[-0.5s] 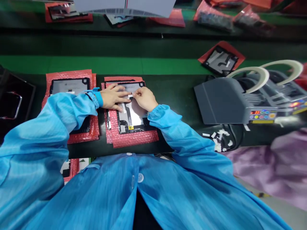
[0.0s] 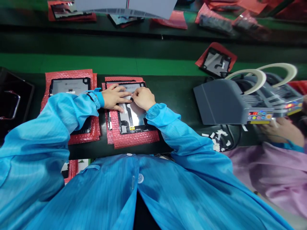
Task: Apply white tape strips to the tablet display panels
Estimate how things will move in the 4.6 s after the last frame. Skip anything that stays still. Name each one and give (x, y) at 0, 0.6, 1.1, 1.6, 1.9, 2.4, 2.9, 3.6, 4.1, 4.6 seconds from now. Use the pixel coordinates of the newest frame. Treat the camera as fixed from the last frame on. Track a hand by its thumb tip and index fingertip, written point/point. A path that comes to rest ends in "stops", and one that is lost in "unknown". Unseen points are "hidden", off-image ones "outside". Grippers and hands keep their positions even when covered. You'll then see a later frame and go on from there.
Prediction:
white tape strip: hidden hidden hidden hidden hidden (247, 126) (157, 109) (153, 106) (148, 106) (146, 106)
white tape strip: hidden hidden hidden (248, 125) (264, 127) (280, 125) (174, 93) (165, 92) (158, 94) (156, 95)
left hand: (123, 112)/(131, 103) (125, 109)/(132, 100) (169, 121)/(170, 111) unknown
right hand: (132, 94)/(132, 97) (138, 95)/(148, 95) (254, 130)/(236, 135) (256, 129)/(254, 133) (267, 127)/(264, 131) (241, 121)/(269, 125) (164, 114)/(172, 100) (154, 105)/(165, 97) (148, 105)/(158, 96) (147, 106)/(157, 98)

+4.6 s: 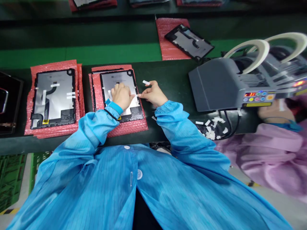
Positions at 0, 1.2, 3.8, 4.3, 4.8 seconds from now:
tablet display panel: (189, 42) (189, 42) (144, 37) (140, 44) outside
red bubble wrap sleeve: (175, 38) (175, 38) (175, 38) (118, 30) (111, 64)
white tape strip: (136, 96) (70, 92) stops
white tape strip: (146, 83) (135, 92) (70, 88) stops
left hand: (133, 96)/(129, 96) (131, 89)/(130, 93) (36, 89)/(33, 84) (106, 54)/(104, 55) unknown
right hand: (136, 96)/(145, 86) (137, 92)/(137, 93) (136, 51)/(136, 51) (142, 45)/(153, 36) outside

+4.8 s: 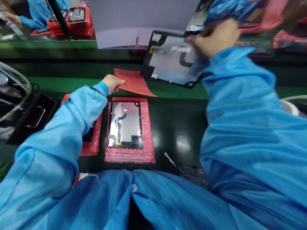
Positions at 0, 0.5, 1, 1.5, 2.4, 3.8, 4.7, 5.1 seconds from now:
tablet display panel: (175, 59) (147, 137) (132, 134) (130, 131) stops
red bubble wrap sleeve: (131, 102) (119, 136) (124, 140) (129, 133) stops
white tape strip: hidden hidden hidden hidden hidden hidden (284, 175) (160, 140)
white tape strip: hidden hidden hidden hidden hidden (298, 184) outside (175, 130)
right hand: (184, 39)/(196, 44) (133, 117)/(138, 111) (112, 127)/(113, 118) (293, 197)/(294, 203) (139, 119)/(140, 122) (295, 177)/(274, 181) (288, 174)/outside (158, 143)/(172, 130)

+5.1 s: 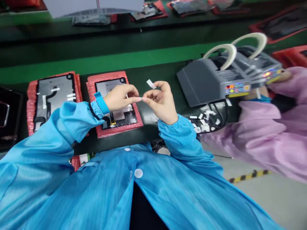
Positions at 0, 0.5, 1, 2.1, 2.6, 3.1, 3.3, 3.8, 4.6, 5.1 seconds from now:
tablet display panel: (115, 103) (115, 103) (115, 103) (115, 103) (115, 103) (115, 103) (115, 103) (115, 103) (115, 106) (61, 94)
red bubble wrap sleeve: (115, 105) (115, 105) (115, 105) (115, 105) (115, 105) (115, 105) (115, 105) (115, 105) (114, 106) (61, 97)
white tape strip: (141, 99) (129, 96) (130, 100) stops
white tape strip: (151, 84) (125, 82) (134, 87) (126, 94) (125, 96) (125, 97) (125, 97) (66, 96) stops
left hand: (141, 98)/(136, 96) (126, 96)/(122, 99) (127, 99)/(125, 102) (126, 93)/(124, 96) (125, 96)/(122, 100) (124, 97)/(123, 95) (124, 98)/(123, 94) (98, 109)/(95, 109) (98, 116)/(97, 111) (32, 112)/(21, 102)
right hand: (139, 99)/(149, 86) (127, 96)/(136, 86) (130, 99)/(136, 90) (128, 93)/(133, 95) (129, 96)/(131, 98) (131, 97)/(132, 97) (133, 102)/(126, 98) (129, 96)/(130, 99) (125, 90)/(126, 94) (78, 66)/(82, 72)

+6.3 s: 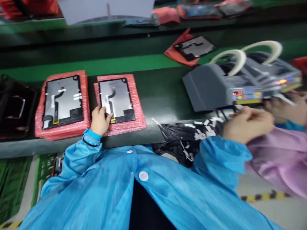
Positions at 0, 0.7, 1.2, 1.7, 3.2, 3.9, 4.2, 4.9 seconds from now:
white tape strip: hidden hidden hidden hidden (144, 102) (129, 99) stops
white tape strip: hidden hidden hidden hidden (158, 87) (136, 87) (135, 88) (129, 94)
left hand: (108, 113)/(105, 108) (112, 104)/(111, 101) (116, 102)/(115, 97) (128, 104)/(127, 99) (140, 101)/(137, 105) (125, 98)/(124, 100) (124, 99)/(123, 102) (125, 92)/(124, 95)

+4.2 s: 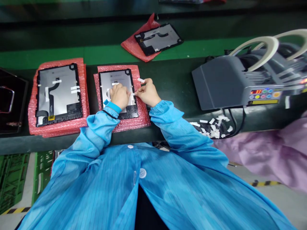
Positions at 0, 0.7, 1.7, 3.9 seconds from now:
white tape strip: (141, 80) (135, 88) (132, 90) (64, 81)
left hand: (128, 93)/(127, 96) (130, 86)/(128, 89) (127, 90)/(126, 89) (27, 76)/(28, 72)
right hand: (131, 90)/(140, 83) (131, 91)/(135, 91) (133, 91)/(136, 92) unknown

